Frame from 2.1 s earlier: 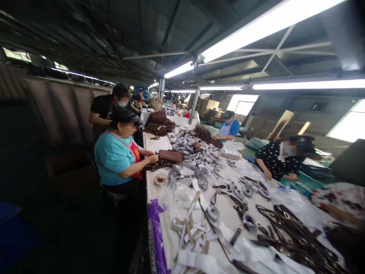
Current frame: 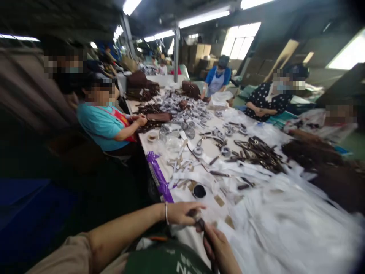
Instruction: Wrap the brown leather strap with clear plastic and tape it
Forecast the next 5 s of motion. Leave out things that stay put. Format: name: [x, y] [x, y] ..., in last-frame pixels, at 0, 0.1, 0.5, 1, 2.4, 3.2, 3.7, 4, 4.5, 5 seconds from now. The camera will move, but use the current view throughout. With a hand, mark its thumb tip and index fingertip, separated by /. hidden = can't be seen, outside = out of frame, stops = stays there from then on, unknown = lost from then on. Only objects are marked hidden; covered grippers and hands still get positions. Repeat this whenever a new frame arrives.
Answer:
brown leather strap: [204, 231] [206, 233] [204, 242] [198, 245] [166, 261] [119, 216] [109, 199] [118, 208] [121, 194] [117, 199]
clear plastic sleeve: [194, 215] [191, 225] [187, 232] [189, 231] hidden [110, 197] [103, 201] [122, 192] [114, 193] [122, 189]
left hand: [197, 231]/[208, 212] [195, 229]/[205, 212] [195, 224]/[195, 225] [188, 237]/[187, 238] [158, 251]/[162, 248] [116, 205]/[118, 205] [106, 192]/[107, 192] [116, 196]/[116, 199] [119, 182]/[119, 184] [117, 186]/[119, 187]

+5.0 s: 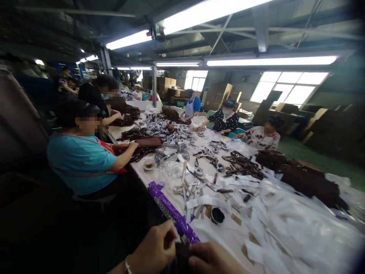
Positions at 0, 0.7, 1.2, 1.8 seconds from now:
brown leather strap: [182, 254] [211, 241] outside outside
clear plastic sleeve: [177, 238] [204, 236] outside outside
left hand: [169, 237]/[171, 237] [195, 232]/[196, 230] [215, 246]/[216, 231] [209, 260]/[203, 273]
right hand: [190, 268]/outside [214, 251]/[221, 261] [220, 264]/[214, 265] outside/[202, 260]

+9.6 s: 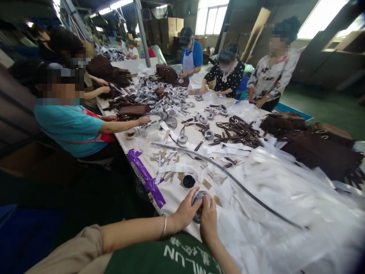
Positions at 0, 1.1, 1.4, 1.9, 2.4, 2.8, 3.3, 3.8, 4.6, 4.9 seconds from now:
brown leather strap: [200, 205] [130, 163] [132, 162] [136, 165] [144, 173] [141, 175] [144, 177] [168, 169] [180, 179] [180, 180]
clear plastic sleeve: [200, 205] [130, 163] [132, 162] [136, 165] [144, 173] [141, 175] [144, 177] [168, 169] [180, 179] [180, 180]
small white paper strip: hidden hidden hidden hidden [168, 191] [168, 188] [172, 181] [168, 176] [179, 181] [178, 182]
left hand: [202, 200]/[200, 189] [132, 156]/[135, 158] [133, 155]/[135, 157] [138, 159]/[140, 159] [145, 167]/[148, 165] [143, 169]/[145, 167] [145, 171]/[147, 168] [168, 170]/[172, 160] [174, 185]/[183, 174] [174, 185]/[183, 176]
right hand: [207, 197]/[204, 193] [167, 151]/[168, 151] [162, 157]/[163, 157] [170, 174]/[170, 175] [173, 192]/[173, 193] [172, 192]/[174, 190] [172, 186]/[172, 187] [167, 177]/[167, 183] [177, 183]/[178, 188] [180, 183]/[180, 190]

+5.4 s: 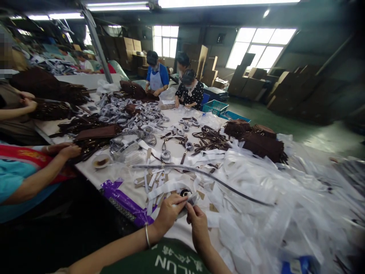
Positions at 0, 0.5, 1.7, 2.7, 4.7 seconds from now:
brown leather strap: [189, 200] [200, 201] [242, 239] [216, 211] hidden
clear plastic sleeve: [189, 200] [200, 201] [242, 239] [216, 211] hidden
small white paper strip: [190, 200] [198, 200] [243, 241] [216, 217] hidden
piece of clear tape: hidden hidden outside [218, 219] hidden
left hand: [186, 201]/[189, 198] [191, 211]/[198, 198] [247, 247]/[238, 245] [218, 224]/[217, 222] [156, 162]/[154, 163]
right hand: [188, 204]/[189, 216] [197, 202]/[193, 212] outside [221, 222]/[222, 230] [188, 204]/[189, 205]

